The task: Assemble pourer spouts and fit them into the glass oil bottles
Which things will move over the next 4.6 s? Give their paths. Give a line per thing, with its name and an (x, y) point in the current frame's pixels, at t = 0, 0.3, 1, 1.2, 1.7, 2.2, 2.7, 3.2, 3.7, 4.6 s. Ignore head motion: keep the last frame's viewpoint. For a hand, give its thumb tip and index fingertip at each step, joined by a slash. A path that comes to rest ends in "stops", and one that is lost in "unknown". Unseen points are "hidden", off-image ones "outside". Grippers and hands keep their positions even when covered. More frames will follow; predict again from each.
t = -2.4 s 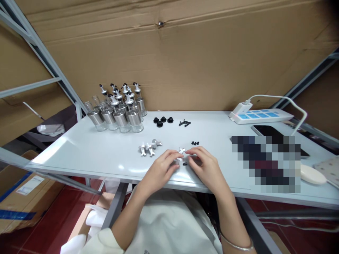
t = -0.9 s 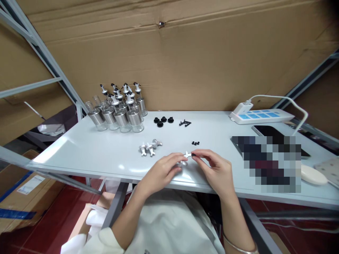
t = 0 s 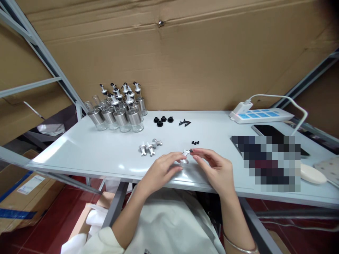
silver pourer spout body: (185, 155) (184, 156) (184, 157) (184, 158) (183, 157) (182, 157) (187, 159) (187, 158) (191, 154) (195, 151)
left hand: (181, 168)/(187, 158) (181, 168)/(184, 150) (181, 169)/(184, 151) (180, 168)/(184, 151) (180, 169)/(185, 151) (180, 169)/(186, 151) (184, 171)/(191, 155) (184, 170)/(187, 160) (182, 159)/(188, 147) (161, 122)/(161, 122)
right hand: (193, 156)/(192, 153) (193, 157)/(190, 155) (193, 160)/(191, 156) (193, 161)/(191, 155) (192, 161)/(189, 153) (192, 162)/(189, 153) (191, 159)/(189, 157) (189, 158)/(188, 155) (195, 154)/(195, 155) (199, 153)/(197, 152)

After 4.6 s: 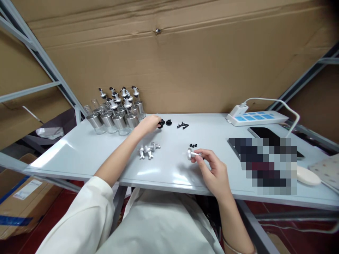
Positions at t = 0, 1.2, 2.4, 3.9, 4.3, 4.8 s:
silver pourer spout body: (192, 154) (188, 160) (185, 166) (184, 159) stops
black ribbed stopper: (160, 125) (175, 158) (177, 165) (182, 165) stops
left hand: (159, 125)/(160, 125) (174, 161)/(175, 154) (179, 169)/(176, 164) (182, 168)/(181, 157) (180, 166)/(181, 157) (180, 170)/(181, 159)
right hand: (197, 156)/(194, 155) (192, 163)/(188, 161) (186, 167)/(184, 166) (187, 166)/(183, 160) (185, 168)/(181, 157) (185, 170)/(181, 159)

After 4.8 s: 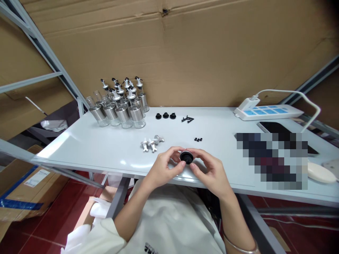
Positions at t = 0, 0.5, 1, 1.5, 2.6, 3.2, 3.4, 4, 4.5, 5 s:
black ribbed stopper: (186, 157) (185, 162) (184, 164) (185, 164) (186, 164) (189, 162) (187, 160) stops
left hand: (184, 163)/(186, 153) (184, 171)/(181, 162) (183, 174)/(181, 164) (184, 172)/(181, 164) (184, 171)/(184, 161) (192, 168)/(185, 157) (189, 163)/(185, 155) (188, 163)/(184, 153) (187, 163)/(187, 153) (186, 162)/(190, 151)
right hand: (189, 163)/(186, 153) (189, 167)/(184, 158) (189, 169)/(183, 160) (190, 167)/(184, 160) (191, 169)/(188, 162) (191, 167)/(193, 158) (190, 163)/(190, 155) (190, 164)/(188, 153) (190, 164)/(190, 152) (188, 163)/(188, 153)

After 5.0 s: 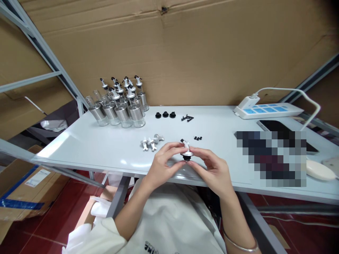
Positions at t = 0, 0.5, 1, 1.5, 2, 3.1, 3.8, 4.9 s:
black spout lever: (190, 119) (190, 119) (190, 119) (190, 119) (188, 120) (196, 150) (193, 149) (191, 151)
left hand: (185, 161)/(190, 150) (185, 160)/(188, 150) (184, 160)/(188, 148) (184, 161)/(189, 152) (184, 162)/(189, 153) (189, 164)/(188, 151) (189, 166)/(187, 142) (191, 168)/(183, 141)
right hand: (188, 162)/(188, 152) (188, 161)/(186, 151) (188, 158)/(184, 150) (196, 121)/(194, 121) (190, 120)/(189, 121) (198, 148)/(201, 148) (195, 148)/(197, 147) (192, 152)/(193, 150)

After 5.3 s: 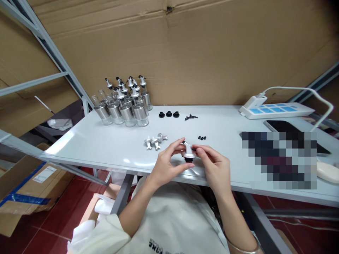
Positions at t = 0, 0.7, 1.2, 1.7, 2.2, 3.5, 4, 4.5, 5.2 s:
silver pourer spout body: (188, 150) (187, 148) (194, 156) (193, 154) (192, 155) (191, 151) (192, 152) (192, 152) (186, 145)
small black spout tip: (184, 142) (183, 140) (192, 147) (191, 146) (190, 146) (188, 142) (190, 145) (189, 145) (180, 139)
black ribbed stopper: (189, 159) (187, 158) (192, 165) (191, 164) (191, 163) (190, 159) (190, 161) (190, 161) (186, 153)
black spout lever: (194, 149) (193, 151) (197, 144) (196, 145) (194, 145) (192, 141) (194, 144) (193, 144) (186, 139)
left hand: (195, 166)/(185, 139) (192, 161)/(184, 136) (195, 171)/(189, 139) (196, 171)/(192, 142) (196, 170)/(191, 141) (190, 162)/(188, 140) (192, 164)/(190, 142) (194, 165)/(190, 142) (189, 157)/(184, 143)
right hand: (196, 148)/(192, 148) (191, 152)/(193, 152) (199, 150)/(202, 152) (198, 151)/(199, 151) (198, 152)/(196, 148) (188, 159)/(197, 141) (190, 159)/(195, 146) (191, 158)/(194, 148) (188, 159)/(188, 145)

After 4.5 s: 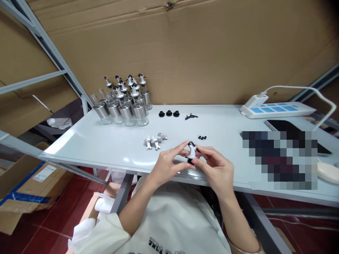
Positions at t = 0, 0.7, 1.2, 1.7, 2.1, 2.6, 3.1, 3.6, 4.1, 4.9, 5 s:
silver pourer spout body: (192, 152) (186, 145) (189, 146) (188, 146) (188, 145) (190, 144) (190, 144) (192, 142) (197, 141) (210, 144) (210, 143)
small black spout tip: (189, 145) (181, 139) (182, 140) (182, 139) (183, 138) (186, 137) (187, 136) (188, 135) (195, 134) (212, 136) (213, 134)
black ribbed stopper: (190, 161) (186, 153) (190, 152) (188, 154) (188, 155) (190, 153) (190, 153) (191, 151) (198, 150) (207, 151) (207, 150)
black spout lever: (194, 145) (186, 139) (186, 140) (187, 140) (189, 139) (191, 138) (192, 138) (194, 136) (199, 136) (216, 136) (217, 135)
glass oil bottle with steel sleeve: (115, 111) (115, 111) (115, 111) (115, 111) (115, 111) (115, 111) (114, 110) (113, 110) (132, 115) (189, 144) (188, 144)
left hand: (194, 165)/(190, 142) (189, 157)/(185, 143) (185, 152)/(189, 145) (183, 152)/(190, 148) (182, 152)/(192, 146) (175, 144)/(176, 141) (115, 105)/(108, 94) (108, 99)/(107, 95) (126, 89)/(124, 84) (195, 132)/(195, 127) (195, 133)/(196, 128)
right hand: (191, 158)/(195, 148) (188, 159)/(188, 145) (189, 159)/(191, 146) (189, 159)/(190, 149) (187, 159)/(189, 148) (190, 157)/(192, 147) (190, 157)/(192, 148) (191, 156)/(193, 147) (195, 154)/(200, 145) (205, 153)/(211, 148) (205, 153)/(212, 147)

